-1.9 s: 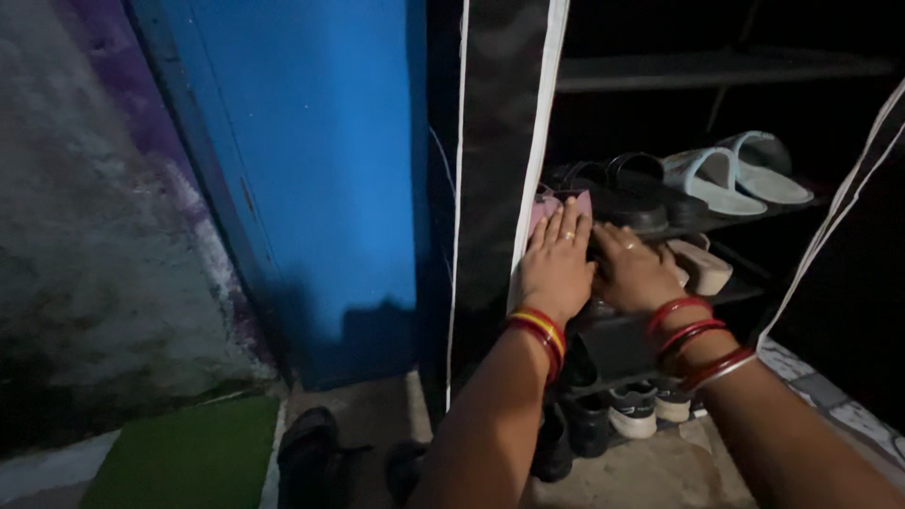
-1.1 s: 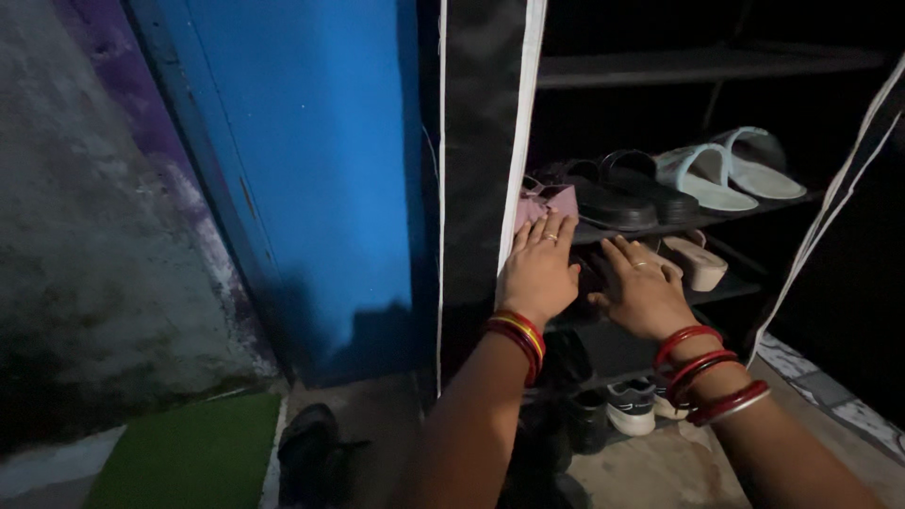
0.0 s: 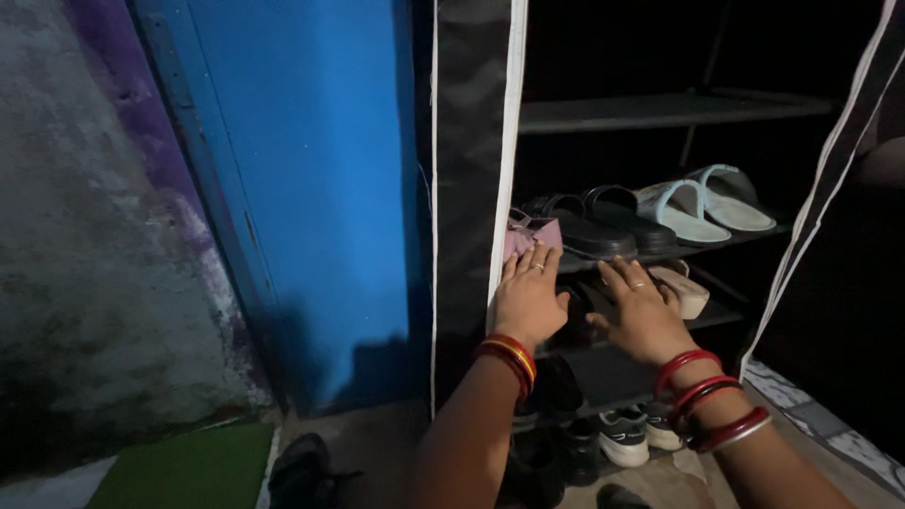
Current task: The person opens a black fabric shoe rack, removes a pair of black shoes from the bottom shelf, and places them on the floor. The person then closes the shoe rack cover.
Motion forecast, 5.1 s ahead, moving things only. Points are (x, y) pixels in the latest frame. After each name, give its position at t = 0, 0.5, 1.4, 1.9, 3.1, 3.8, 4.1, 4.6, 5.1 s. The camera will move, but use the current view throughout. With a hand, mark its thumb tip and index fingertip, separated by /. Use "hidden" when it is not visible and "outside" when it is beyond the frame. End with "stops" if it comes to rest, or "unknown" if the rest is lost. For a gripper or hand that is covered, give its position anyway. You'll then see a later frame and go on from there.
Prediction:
left hand: (567, 295)/(553, 245) (567, 294)/(553, 242) (561, 293)/(548, 244) (562, 292)/(544, 243) (556, 259)/(572, 216) (614, 364)/(621, 315) (588, 430)/(596, 388) outside/(561, 474) outside/(542, 473)
right hand: (591, 321)/(603, 263) (589, 319)/(603, 261) (588, 314)/(599, 258) (599, 313)/(612, 258) (631, 288)/(645, 229) (624, 374)/(633, 316) (619, 437)/(614, 375) (566, 495)/(564, 449) outside/(561, 465)

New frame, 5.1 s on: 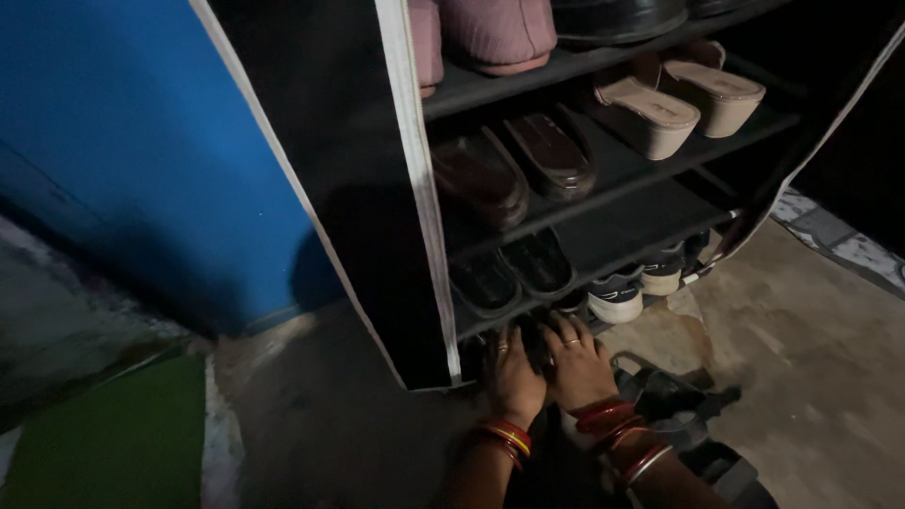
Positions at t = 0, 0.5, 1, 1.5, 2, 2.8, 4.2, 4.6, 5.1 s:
dark brown loafer (left of pair): (478, 178) (478, 178) (478, 178) (453, 134) (463, 148) (723, 182) (701, 313) (721, 289) (721, 289)
dark brown loafer (right of pair): (550, 153) (550, 153) (550, 153) (532, 121) (540, 131) (816, 152) (800, 306) (857, 273) (857, 273)
left hand: (533, 362)/(517, 324) (537, 349)/(539, 327) (592, 236)/(597, 218) (532, 222)/(525, 151) (541, 195)/(533, 174) (882, 292)/(880, 258) (719, 398)/(736, 363) (689, 347)/(686, 295) (657, 246)/(648, 190)
right hand: (542, 369)/(541, 319) (542, 356)/(537, 309) (608, 225)/(607, 196) (525, 183)/(533, 133) (545, 176)/(560, 153) (862, 228)/(875, 220) (745, 389)/(755, 358) (688, 338)/(687, 284) (648, 235)/(648, 174)

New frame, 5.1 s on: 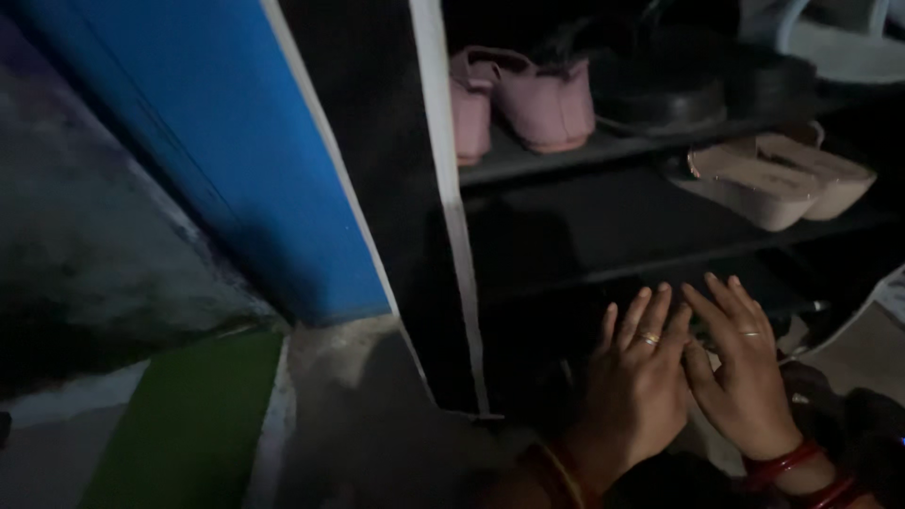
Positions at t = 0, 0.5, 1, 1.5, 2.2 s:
pink strappy shoe (left of pair): (470, 117) (470, 117) (433, 58) (416, 49) (427, 155)
pink strappy shoe (right of pair): (540, 102) (540, 102) (538, 81) (520, 48) (588, 109)
left hand: (686, 358)/(682, 305) (589, 215)/(584, 138) (523, 142)/(493, 74) (534, 116)/(549, 22) (719, 209)/(794, 87)
right hand: (686, 343)/(690, 287) (596, 208)/(600, 129) (545, 156)/(539, 61) (550, 147)/(561, 79) (711, 255)/(746, 168)

